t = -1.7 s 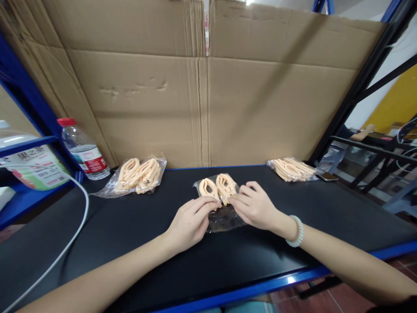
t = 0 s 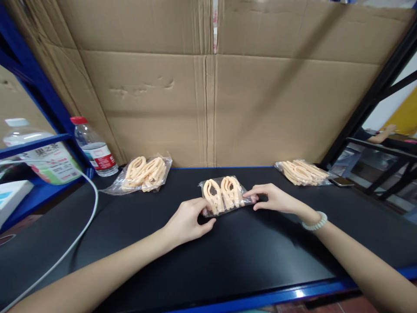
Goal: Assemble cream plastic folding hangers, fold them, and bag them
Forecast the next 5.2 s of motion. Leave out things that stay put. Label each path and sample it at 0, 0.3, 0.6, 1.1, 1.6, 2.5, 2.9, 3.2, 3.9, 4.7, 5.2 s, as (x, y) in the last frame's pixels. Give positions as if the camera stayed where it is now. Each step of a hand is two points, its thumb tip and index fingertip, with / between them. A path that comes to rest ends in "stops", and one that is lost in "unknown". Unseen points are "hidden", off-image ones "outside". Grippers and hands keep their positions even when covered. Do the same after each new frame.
clear bag of folded cream hangers: (223, 195) (223, 194) (223, 190) (210, 185) (145, 189) (147, 171) (149, 170) (151, 169) (148, 166) stops
cream folding hanger: (231, 190) (231, 191) (230, 188) (220, 188) (150, 193) hidden hidden hidden hidden hidden hidden
clear plastic hanger bag: (302, 171) (302, 171) (302, 171) (302, 171) (302, 171) (302, 171) (302, 171) (302, 171) (302, 171) (297, 170) (293, 169)
left hand: (210, 217)/(212, 216) (210, 213)/(213, 217) (207, 203)/(211, 207) (179, 173)/(183, 178) (108, 171)/(115, 173) (132, 156)/(128, 154) (133, 152)/(130, 155) (146, 168)/(140, 158) (158, 170)/(152, 155) (205, 230)/(222, 218) (209, 229)/(223, 215)
right hand: (251, 208)/(243, 198) (249, 200)/(243, 199) (251, 190)/(250, 195) (229, 157)/(228, 163) (165, 161)/(163, 166) (164, 156)/(167, 156) (173, 160)/(176, 161) (190, 166)/(192, 167) (274, 166)/(270, 169) (309, 167)/(318, 172) (296, 164)/(296, 166)

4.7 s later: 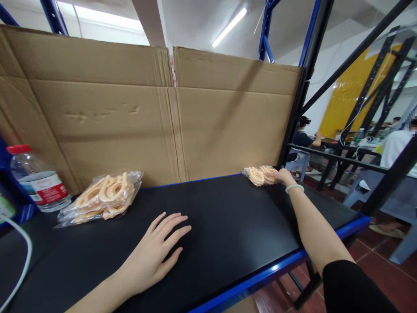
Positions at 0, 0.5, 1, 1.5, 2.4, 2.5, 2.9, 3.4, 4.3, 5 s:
clear plastic hanger bag: (260, 176) (256, 175) (223, 176) (186, 216) (189, 230) (184, 232) (174, 232) (176, 231) (168, 222) (158, 206)
cream folding hanger: hidden hidden hidden hidden hidden hidden (175, 239) (176, 238) (176, 226) (172, 214)
cream folding hanger: hidden hidden hidden hidden hidden hidden hidden hidden (186, 213) (202, 208)
cream folding hanger: hidden hidden hidden hidden hidden hidden (175, 215) (176, 216) (175, 204) (174, 197)
left hand: (175, 247)/(192, 230) (177, 244)/(191, 226) (184, 205)/(183, 194) (190, 221)/(180, 203) (150, 246)/(180, 215) (145, 250)/(178, 217) (152, 218)/(148, 221) (157, 219)/(152, 223) (152, 197)/(148, 206) (142, 193)/(137, 197)
right hand: (268, 172)/(275, 175) (257, 171)/(258, 172) (227, 176)/(228, 172) (196, 215)/(200, 203) (206, 221)/(200, 226) (204, 225)/(201, 233) (202, 228)/(203, 236) (202, 230)/(202, 233) (207, 221)/(203, 210) (206, 214)/(204, 204)

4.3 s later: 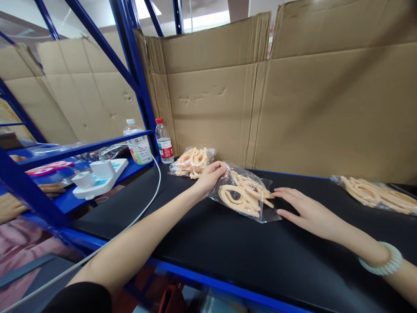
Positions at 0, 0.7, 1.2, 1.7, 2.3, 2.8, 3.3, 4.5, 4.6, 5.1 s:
clear plastic hanger bag: (242, 193) (238, 174) (236, 171) (232, 170) (223, 161) (218, 144) hidden (184, 159) stops
cream folding hanger: (238, 201) (238, 189) (238, 186) (237, 187) (240, 186) (238, 205) (238, 205) (239, 204) (241, 201) (240, 183)
cream folding hanger: (259, 191) (274, 194) (273, 193) (272, 194) (273, 194) (272, 193) (272, 193) (272, 193) (272, 193) (268, 182)
cream folding hanger: (243, 181) (244, 173) (244, 172) (239, 171) stops
left hand: (231, 165)/(227, 172) (225, 159)/(222, 161) (220, 154)/(219, 156) (218, 153)/(215, 156) (213, 147)/(212, 149) (194, 133)/(194, 135) unknown
right hand: (278, 209)/(272, 196) (279, 202)/(274, 191) (275, 209)/(272, 194) (275, 209)/(272, 193) (275, 209)/(272, 193) (275, 209)/(272, 193) (275, 209)/(273, 193) (277, 209)/(273, 193) (279, 208)/(273, 193) (278, 199)/(270, 187)

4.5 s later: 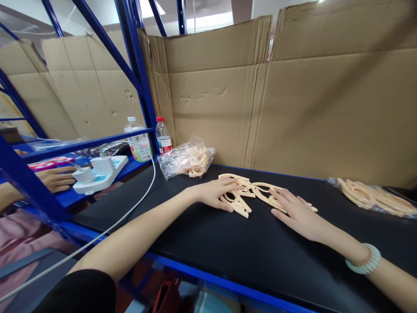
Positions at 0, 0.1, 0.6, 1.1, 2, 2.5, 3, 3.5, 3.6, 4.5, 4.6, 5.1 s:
clear plastic hanger bag: (182, 158) (182, 158) (182, 158) (173, 159) (200, 129) (203, 146) (199, 150) stops
cream folding hanger: (236, 203) (238, 200) (238, 183) (236, 188) (236, 188) (236, 188) (236, 188) (238, 186) (243, 189) (256, 201) (257, 202) (252, 199)
cream folding hanger: (268, 193) (268, 193) (266, 182) stops
left hand: (233, 211)/(246, 189) (236, 206)/(246, 188) (228, 179)/(234, 168) (195, 161)/(194, 144) (198, 153)/(208, 150) (208, 168)/(209, 155) (219, 171)/(219, 153) (252, 213)/(251, 201) (255, 218)/(257, 204) (252, 208)/(258, 191) (253, 205)/(257, 193) (253, 198)/(248, 192)
right hand: (273, 208)/(270, 193) (275, 208)/(270, 193) (275, 198)/(268, 187) (279, 202)/(268, 194) (277, 203)/(267, 196) (277, 203)/(267, 196) (277, 202)/(266, 191) (278, 197)/(270, 191) (275, 199)/(265, 195) (270, 206)/(272, 203) (271, 204)/(270, 200) (272, 198)/(269, 189)

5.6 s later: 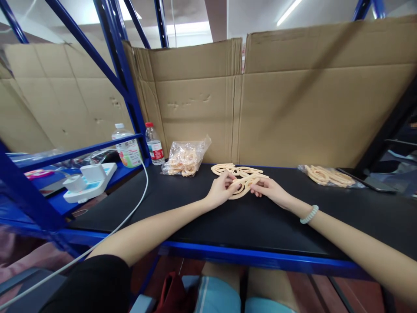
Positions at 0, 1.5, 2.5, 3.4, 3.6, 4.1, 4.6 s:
cream folding hanger: (240, 187) (242, 196) (234, 206) (231, 189) (231, 190) (233, 193) (238, 188)
small curved cream hanger piece: hidden hidden (262, 203) (281, 187) stops
left hand: (242, 185)/(235, 181) (245, 187)/(247, 185) (247, 194)/(243, 202) (233, 177)/(237, 172) (233, 178)/(237, 173) (238, 179)/(242, 176) (246, 180)/(244, 187)
right hand: (249, 185)/(250, 189) (255, 184)/(252, 185) (253, 195)/(249, 198) (289, 194)/(278, 181) (278, 182)/(271, 174) (241, 211)/(241, 205) (248, 197)/(251, 200)

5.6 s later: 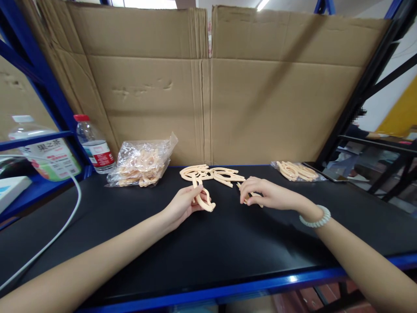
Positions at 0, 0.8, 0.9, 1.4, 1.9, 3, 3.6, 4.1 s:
cream folding hanger: (203, 196) (212, 203) (212, 203) (207, 202) (211, 202) (203, 213) (197, 212) (192, 204)
cream hanger arm: (250, 194) (241, 187) stops
small curved cream hanger piece: hidden hidden hidden hidden hidden (235, 213) (231, 197) (236, 196)
left hand: (203, 186)/(207, 195) (219, 205)/(218, 193) (219, 204)/(218, 193) (212, 197)/(210, 190) (214, 198)/(215, 191) (210, 199)/(216, 198) (208, 195)/(206, 200) (201, 185)/(201, 195)
right hand: (244, 202)/(244, 206) (229, 216)/(216, 215) (229, 214)/(216, 215) (227, 216)/(218, 218) (228, 200)/(218, 190) (223, 200)/(220, 206) (228, 196)/(228, 204) (237, 196)/(233, 198)

